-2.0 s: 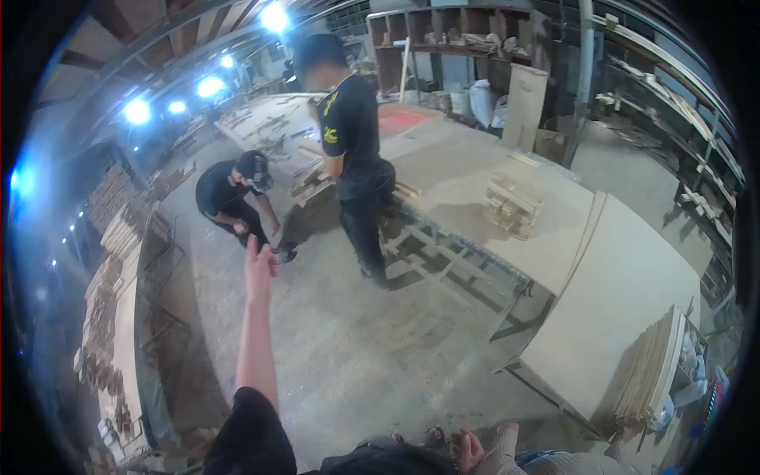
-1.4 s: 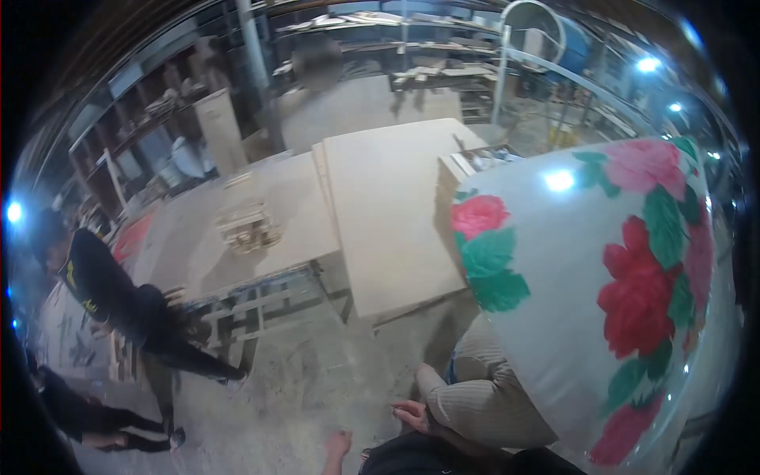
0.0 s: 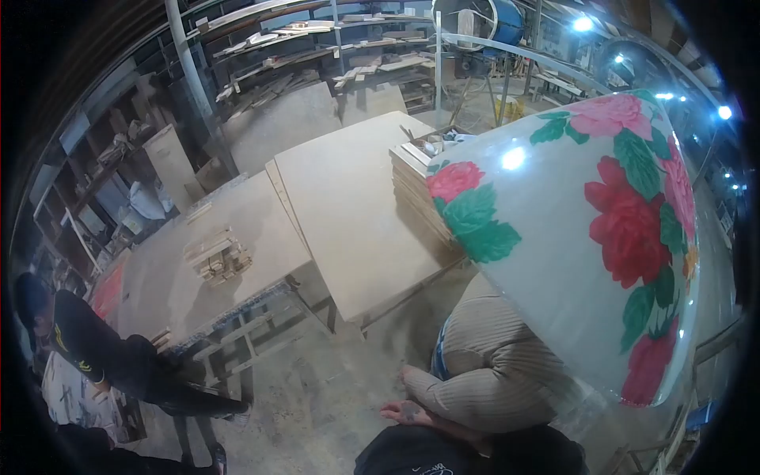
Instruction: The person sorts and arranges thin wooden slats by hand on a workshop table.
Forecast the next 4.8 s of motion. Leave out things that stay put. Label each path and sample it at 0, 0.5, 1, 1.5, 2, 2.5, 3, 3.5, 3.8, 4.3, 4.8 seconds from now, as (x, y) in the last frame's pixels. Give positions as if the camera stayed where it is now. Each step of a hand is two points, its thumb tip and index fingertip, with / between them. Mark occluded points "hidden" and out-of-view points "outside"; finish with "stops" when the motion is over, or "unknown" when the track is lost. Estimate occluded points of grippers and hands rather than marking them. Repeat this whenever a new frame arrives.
left hand: (344, 437)/(337, 431) (347, 451)/(343, 447) unknown
right hand: (380, 414)/(382, 411) (397, 425)/(396, 425) unknown

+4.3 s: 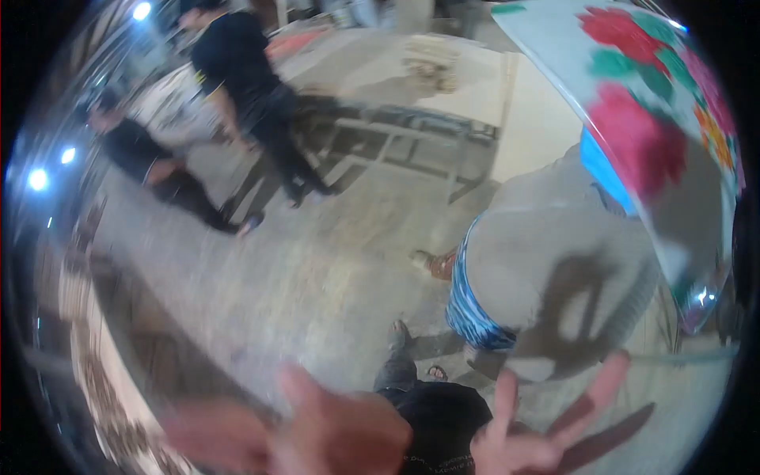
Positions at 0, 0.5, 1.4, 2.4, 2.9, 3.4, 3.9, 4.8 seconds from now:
right hand: outside/(612, 419) outside/(447, 468) (212, 456)/(224, 460) outside outside outside outside unknown

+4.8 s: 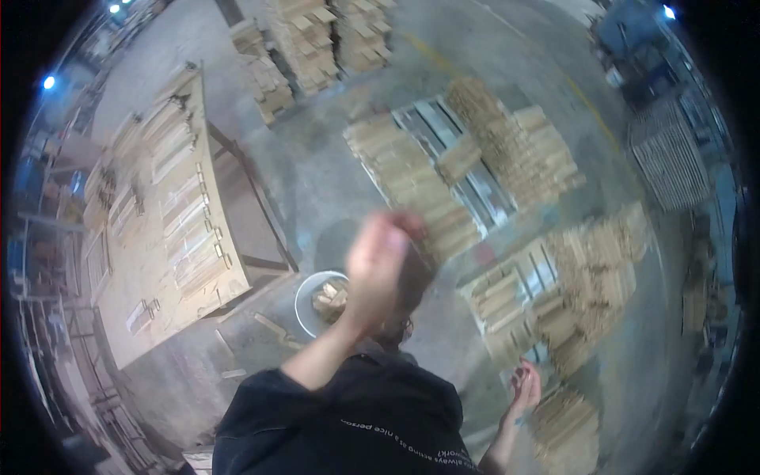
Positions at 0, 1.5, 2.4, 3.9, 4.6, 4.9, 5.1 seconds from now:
brown banded slat bundle: hidden hidden hidden (187, 199) (183, 198) (202, 270) (210, 279)
bunch of pale banded slats: hidden (184, 231) (184, 231) (203, 232) stops
brown wooden slat: hidden (175, 156) (176, 192) (182, 168) stops
left hand: (394, 259)/(403, 232) (169, 156)/(175, 158) (175, 178)/(175, 186) (218, 264)/(218, 273) (188, 187)/(193, 193) (214, 249)/(217, 265) (227, 269)/(228, 280)
right hand: (530, 374)/(523, 365) (189, 137)/(186, 137) (178, 132)/(175, 139) (191, 152)/(182, 152) (197, 162)/(200, 173) (213, 159)/(219, 169) (216, 178)/(224, 188)

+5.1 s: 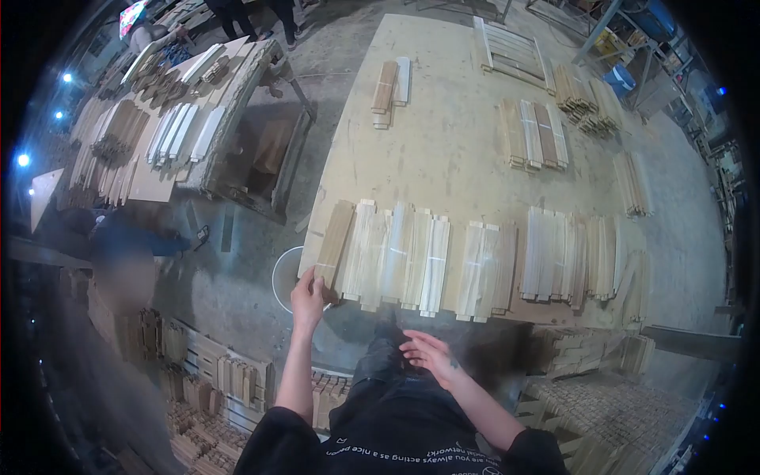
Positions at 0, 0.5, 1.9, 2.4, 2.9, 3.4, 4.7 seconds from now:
brown banded slat bundle: (334, 243) (329, 249) (360, 216) (484, 128) (520, 118) (520, 130) (520, 130)
light tan banded slat bundle: (477, 271) (477, 271) (477, 271) (477, 271) (477, 271) (477, 271) (458, 268)
brown wooden slat: (505, 268) (505, 268) (505, 268) (505, 268) (505, 268) (505, 268) (485, 273)
left hand: (320, 279)/(316, 267) (311, 280)/(309, 277) (338, 263)/(331, 234) (480, 146)/(481, 146) (526, 131)/(509, 122) (378, 204)/(365, 190) (450, 318)/(452, 325)
right hand: (417, 340)/(407, 333) (384, 328)/(380, 320) (438, 331)/(431, 323) (538, 301)/(533, 293) (578, 175)/(582, 172) (552, 244)/(555, 230) (486, 316)/(489, 306)

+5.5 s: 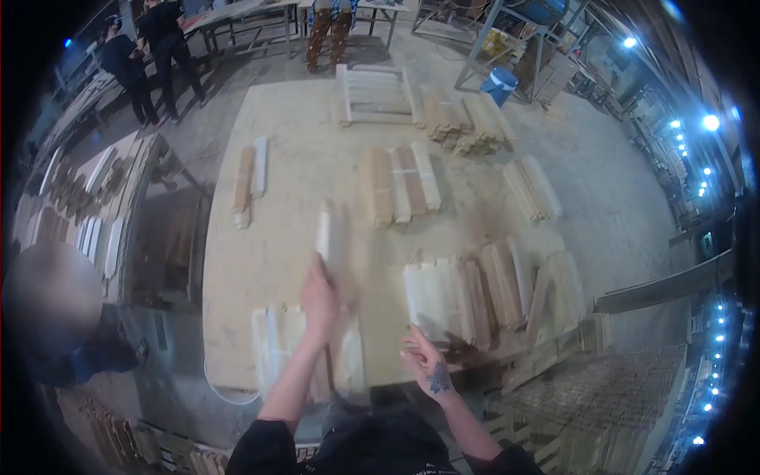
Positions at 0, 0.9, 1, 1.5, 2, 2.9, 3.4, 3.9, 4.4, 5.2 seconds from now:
light tan banded slat bundle: (328, 243) (360, 194) stops
bunch of pale banded slats: (291, 350) (291, 350) (291, 350) (301, 363) (302, 369) (320, 333) (217, 227) (228, 177) stops
white banded slat bundle: (417, 302) (417, 302) (417, 302) (417, 302) (417, 302) (417, 302) (417, 302) (417, 302) (417, 302) (390, 340)
cream white banded slat bundle: (436, 299) (436, 299) (436, 299) (436, 299) (436, 299) (436, 299) (436, 299) (436, 299) (436, 299) (400, 321)
reddish brown slat bundle: (474, 300) (474, 300) (474, 300) (474, 300) (474, 300) (474, 300) (474, 300) (473, 296) (472, 291) (455, 321)
left hand: (333, 283)/(319, 263) (253, 304)/(248, 296) (242, 349)/(238, 343) (271, 400)/(260, 388) (283, 401)/(288, 401) (324, 373)/(298, 358) (217, 241)/(218, 242) (214, 188)/(209, 189) (348, 320)/(346, 317) (396, 351)/(370, 335)
right hand: (405, 353)/(415, 326) (417, 289)/(411, 278) (403, 323)/(397, 312) (344, 388)/(352, 370) (342, 408)/(346, 401) (324, 387)/(305, 393) (411, 333)/(405, 329) (470, 320)/(493, 311) (462, 323)/(488, 306) (426, 338)/(451, 313)

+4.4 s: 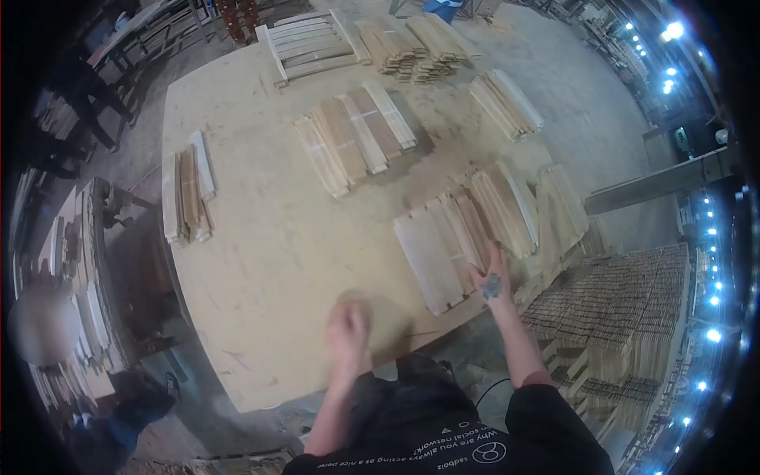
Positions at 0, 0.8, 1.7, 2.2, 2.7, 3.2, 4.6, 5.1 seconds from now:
white banded slat bundle: (419, 264) (408, 323) outside stops
cream white banded slat bundle: (437, 255) (407, 287) (275, 349) (244, 379) stops
tan slat bundle: hidden (425, 281) (324, 331) (292, 333) (293, 332) (288, 334) (308, 320) hidden
pale banded slat bundle: hidden (501, 339) (308, 417) (308, 417) (334, 334) (365, 308) (365, 308) hidden
reddish brown slat bundle: (474, 232) (471, 279) (397, 326) (405, 359) (405, 359) (405, 359) (405, 359) hidden
left hand: (352, 306)/(349, 302) (413, 319)/(380, 312) (299, 357)/(278, 349) (314, 363)/(297, 352) (317, 359)/(286, 352) (304, 367)/(282, 358) (271, 364)/(254, 362) unknown
right hand: (470, 267)/(493, 242) (438, 295)/(457, 260) (412, 307)/(415, 291) (395, 305)/(386, 284) (345, 331)/(342, 304) (335, 357)/(327, 330) (358, 323)/(350, 309) unknown

